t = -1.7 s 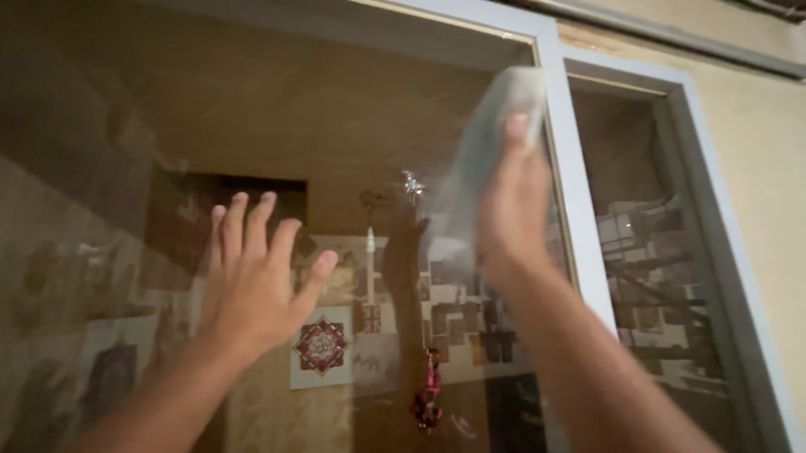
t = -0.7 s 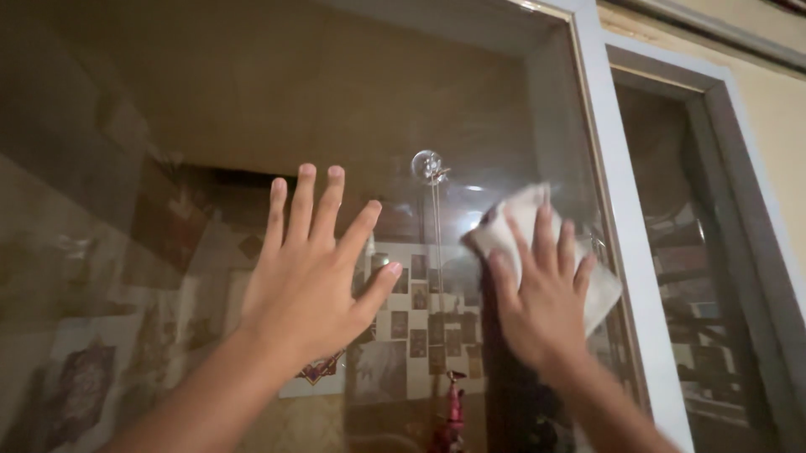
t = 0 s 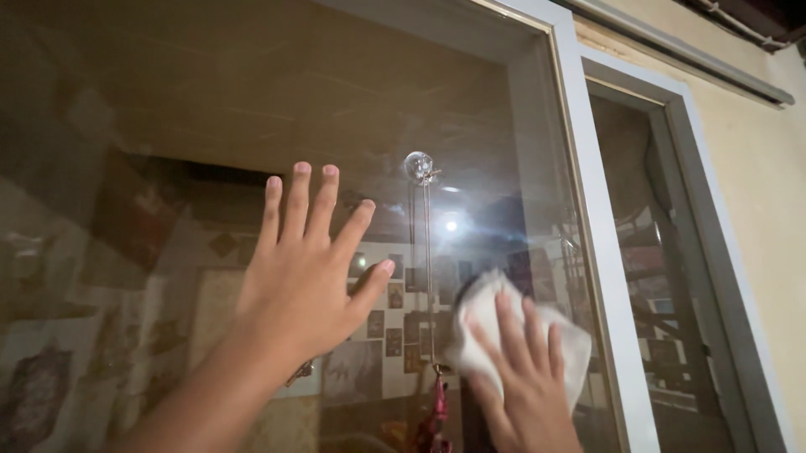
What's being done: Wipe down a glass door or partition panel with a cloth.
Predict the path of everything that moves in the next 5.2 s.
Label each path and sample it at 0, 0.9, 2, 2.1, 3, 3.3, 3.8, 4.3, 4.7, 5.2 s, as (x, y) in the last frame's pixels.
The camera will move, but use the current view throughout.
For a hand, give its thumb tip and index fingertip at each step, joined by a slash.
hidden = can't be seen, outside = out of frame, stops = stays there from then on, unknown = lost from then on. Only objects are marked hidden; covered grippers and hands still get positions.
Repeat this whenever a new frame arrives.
folded white cloth: (520, 342) (542, 192) (555, 344) (556, 325) (555, 221) (549, 257) (555, 342) (559, 288) (544, 226) (508, 231)
left hand: (387, 265)/(363, 201) (390, 270)/(371, 201) (390, 262)/(368, 198) (391, 264)/(370, 201) (395, 265)/(373, 203) (391, 267)/(368, 203) (390, 266)/(368, 203) (394, 268)/(374, 205) stops
right hand: (478, 373)/(475, 320) (507, 189)/(517, 158) (520, 356)/(523, 307) (520, 332)/(524, 287) (519, 216)/(529, 181) (514, 252)/(526, 215) (514, 343)/(524, 299) (523, 278)/(537, 244) (504, 208)/(522, 179) (461, 233)/(472, 192)

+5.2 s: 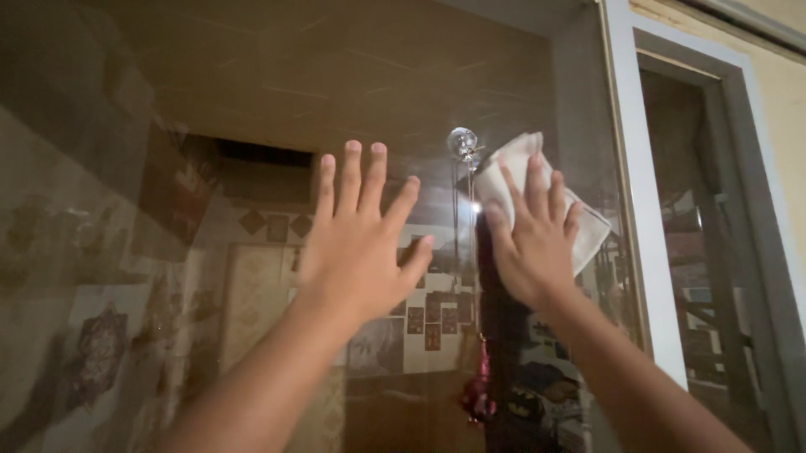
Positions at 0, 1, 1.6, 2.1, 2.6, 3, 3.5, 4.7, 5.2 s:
folded white cloth: (539, 205) (612, 293) (574, 208) (555, 294) (599, 341) (603, 258) (570, 199) (597, 300) (491, 190)
left hand: (428, 239)/(409, 176) (427, 239)/(407, 175) (432, 242)/(409, 180) (428, 240)/(409, 177) (429, 242)/(409, 179) (436, 245)/(416, 183) (433, 247)/(413, 186) (426, 258)/(413, 195) (319, 243)/(320, 172)
right hand: (491, 206)/(502, 165) (575, 288)/(591, 249) (536, 188)/(551, 157) (512, 306)/(515, 257) (563, 336)/(574, 295) (566, 231)/(586, 202) (532, 177)/(552, 149) (577, 274)/(602, 250) (463, 176)/(482, 156)

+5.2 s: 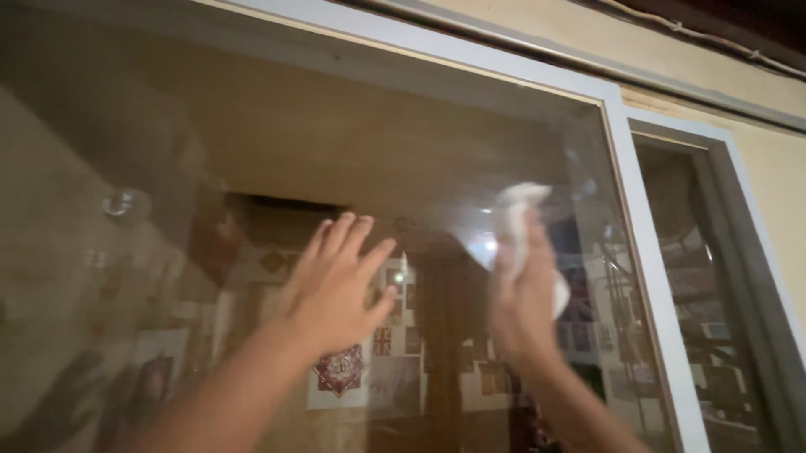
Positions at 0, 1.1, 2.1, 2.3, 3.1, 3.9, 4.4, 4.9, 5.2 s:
folded white cloth: (525, 248) (444, 267) (390, 330) (367, 341) (411, 264) (437, 257) (448, 278) (457, 286) (461, 287)
left hand: (392, 289)/(389, 233) (304, 289)/(306, 235) (294, 289)/(294, 234) (295, 290)/(295, 236) (289, 292)/(291, 235) (290, 294)/(292, 237) (292, 297)/(294, 238) (292, 289)/(292, 235) (303, 282)/(294, 232)
right hand: (506, 239)/(516, 220) (406, 264)/(421, 231) (352, 339)/(372, 295) (328, 367)/(332, 315) (376, 274)/(384, 232) (397, 262)/(407, 221) (405, 284)/(414, 241) (411, 296)/(419, 251) (413, 300)/(419, 254)

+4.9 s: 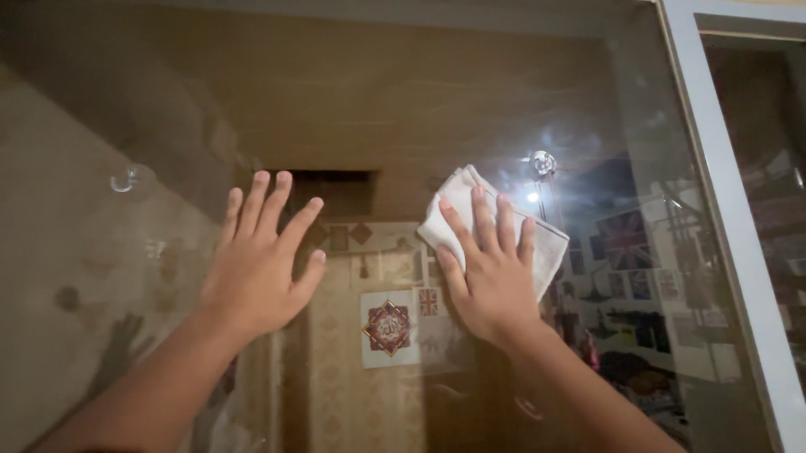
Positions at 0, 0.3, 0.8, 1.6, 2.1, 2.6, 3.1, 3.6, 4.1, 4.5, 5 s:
folded white cloth: (492, 237) (497, 237) (506, 221) (494, 225) (400, 223) (355, 255) (393, 379) outside hidden hidden hidden
left hand: (319, 254)/(312, 199) (329, 246)/(314, 196) (345, 242)/(319, 193) (324, 257)/(321, 203) (110, 319)/(104, 248) (100, 409)/(101, 328) outside/(324, 436) outside unknown
right hand: (443, 252)/(448, 203) (446, 256)/(447, 206) (461, 238)/(463, 188) (424, 220)/(465, 174) (322, 219)/(371, 165) (282, 260)/(310, 201) (341, 434)/(334, 358) outside unknown

